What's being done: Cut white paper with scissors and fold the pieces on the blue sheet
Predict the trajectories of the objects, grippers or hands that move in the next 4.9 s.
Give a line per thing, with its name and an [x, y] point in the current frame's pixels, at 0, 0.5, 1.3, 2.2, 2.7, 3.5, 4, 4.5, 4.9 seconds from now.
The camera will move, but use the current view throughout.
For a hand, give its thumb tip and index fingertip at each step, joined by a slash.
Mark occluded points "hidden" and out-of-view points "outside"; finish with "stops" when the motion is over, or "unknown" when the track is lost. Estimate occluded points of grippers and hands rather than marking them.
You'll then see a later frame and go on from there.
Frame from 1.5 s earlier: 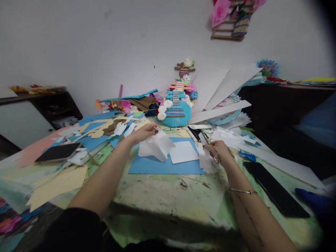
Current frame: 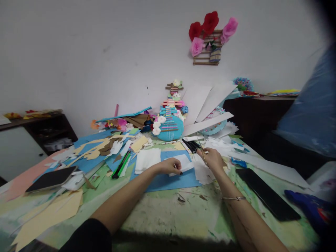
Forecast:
gold-handled scissors: [205, 155] [191, 159] [188, 166] [190, 164] [187, 173] stops
white paper sheet: [183, 164] [178, 165] [174, 173] [168, 168] [160, 163] [161, 170] [161, 172] stops
left hand: [182, 175]/[179, 172] [188, 170]/[185, 161] [180, 163]/[177, 164] [165, 156]/[162, 153] [156, 149]/[156, 143] [163, 159]/[165, 144] [163, 162]/[169, 149] [169, 167]/[172, 148] [170, 166]/[172, 150]
right hand: [198, 150]/[202, 152] [180, 158]/[184, 159] [179, 165]/[180, 165] [184, 159]/[183, 167] [184, 173]/[174, 183] [183, 171]/[174, 179] stops

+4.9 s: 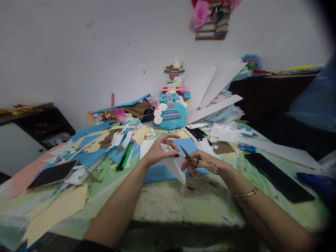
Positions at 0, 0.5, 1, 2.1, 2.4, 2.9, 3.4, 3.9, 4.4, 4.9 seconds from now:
white paper sheet: [175, 164] [176, 167] [174, 168] [172, 162] [170, 156] [173, 162] [174, 165] [175, 165] [171, 161] [173, 163]
left hand: [179, 155]/[179, 138] [181, 155]/[182, 143] [180, 157]/[181, 146] [175, 152]/[176, 136] [167, 146]/[166, 143] [171, 154]/[172, 152] [173, 157]/[173, 155] [174, 158]/[173, 157] [170, 151]/[170, 148] [173, 154]/[174, 152]
right hand: [193, 162]/[184, 171] [192, 164]/[184, 172] [192, 163]/[184, 172] [188, 162]/[187, 170] [190, 163]/[187, 170] [191, 168]/[188, 174] [188, 166]/[192, 177] [188, 166]/[185, 174] [189, 165]/[187, 170] [188, 164]/[183, 172]

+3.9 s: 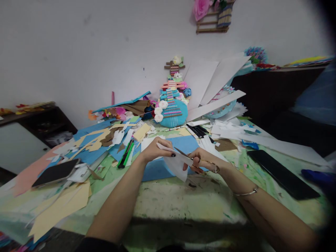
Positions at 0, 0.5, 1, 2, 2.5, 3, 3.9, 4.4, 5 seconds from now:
gold-handled scissors: [196, 161] [194, 157] [195, 160] [195, 158] [194, 160] [192, 159] [192, 159] [194, 158] [212, 147]
white paper sheet: [176, 163] [172, 159] [174, 161] [171, 160] [171, 162] [170, 164] [170, 164] [170, 164] [152, 145]
narrow white paper strip: hidden hidden hidden hidden [193, 166] [194, 167] [195, 169] [195, 168] [206, 141]
left hand: [175, 156]/[174, 154] [171, 149]/[171, 146] [174, 152]/[175, 149] [171, 147]/[170, 148] [176, 151]/[175, 150] [176, 153]/[175, 152] [180, 155]/[178, 155] [179, 156]/[178, 154] [157, 139]/[156, 136]
right hand: [189, 164]/[186, 171] [190, 162]/[188, 168] [189, 162]/[184, 169] [189, 160]/[186, 168] [186, 161]/[184, 170] [190, 162]/[185, 170] [188, 162]/[185, 171] [183, 164]/[186, 165] [209, 147]/[212, 152]

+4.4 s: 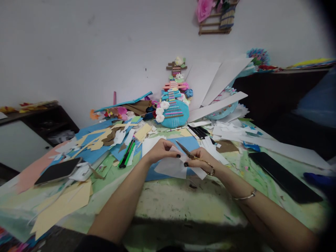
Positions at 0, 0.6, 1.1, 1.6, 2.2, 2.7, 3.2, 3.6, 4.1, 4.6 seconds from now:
gold-handled scissors: [195, 159] [213, 149] [219, 147] [217, 149] [215, 152] stops
white paper sheet: [171, 165] [153, 145] [154, 147] [153, 149] [154, 151] [154, 151] [153, 154] [152, 154] [156, 154] [153, 151]
stack of white paper squares: [148, 145] [148, 145] [148, 145] [154, 151] [155, 153] [154, 153] [151, 159] [149, 159] [154, 158] [151, 153]
narrow white paper strip: [196, 169] [207, 143] [207, 143] hidden hidden hidden hidden hidden hidden hidden
left hand: [180, 157]/[179, 155] [158, 140]/[157, 136] [159, 142]/[160, 136] [153, 140]/[150, 138] [155, 150]/[153, 141] [156, 148]/[156, 142] [155, 149]/[155, 143] [151, 146]/[151, 141] [151, 144]/[149, 137] [147, 142]/[147, 137]
right hand: [185, 164]/[187, 166] [210, 149]/[213, 153] [212, 151]/[213, 150] [206, 143]/[205, 141] [192, 152]/[190, 149] [189, 156]/[185, 153] [165, 158]/[173, 153] [162, 157]/[163, 153] [166, 149]/[168, 142] [164, 162]/[162, 159]

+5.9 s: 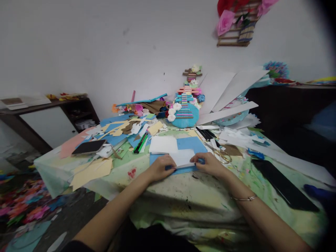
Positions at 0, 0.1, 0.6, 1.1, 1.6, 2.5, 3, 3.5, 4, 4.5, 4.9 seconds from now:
white paper sheet: [182, 158] [182, 158] [184, 161] [185, 163] [185, 162] [185, 159] [185, 159] [187, 164] stops
left hand: [175, 168]/[177, 169] [176, 169]/[177, 170] [176, 166]/[173, 165] [174, 166]/[172, 166] [172, 165]/[173, 165] [174, 161]/[173, 160] [176, 157]/[174, 156] [180, 160]/[178, 157] [181, 161]/[177, 158] stops
right hand: [197, 164]/[194, 165] [198, 163]/[195, 165] [195, 160]/[195, 160] [195, 161]/[195, 159] [195, 161]/[192, 155] [193, 156]/[193, 156] [194, 154]/[195, 155] [190, 163]/[190, 154] [188, 166]/[189, 161] [188, 165]/[189, 161] [189, 163]/[191, 162]

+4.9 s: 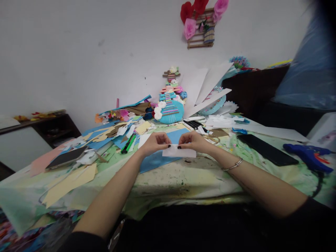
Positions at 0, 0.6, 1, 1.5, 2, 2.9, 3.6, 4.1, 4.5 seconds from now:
white paper sheet: [178, 151] [179, 150] [179, 150] [179, 150] [179, 150] [179, 150] [174, 142] [173, 139] [173, 139]
left hand: [172, 146]/[168, 145] [172, 146]/[168, 143] [172, 146]/[169, 142] [172, 145]/[170, 141] [172, 144]/[170, 141] [171, 143]/[171, 140] [171, 140]/[169, 137] [167, 135]/[165, 134] [167, 135]/[165, 134]
right hand: [179, 147]/[180, 147] [179, 147]/[182, 145] [179, 145]/[182, 145] [179, 146]/[179, 141] [178, 146]/[177, 147] [177, 146]/[183, 151] [181, 143]/[179, 138] [183, 135]/[188, 131] [183, 134]/[188, 133]

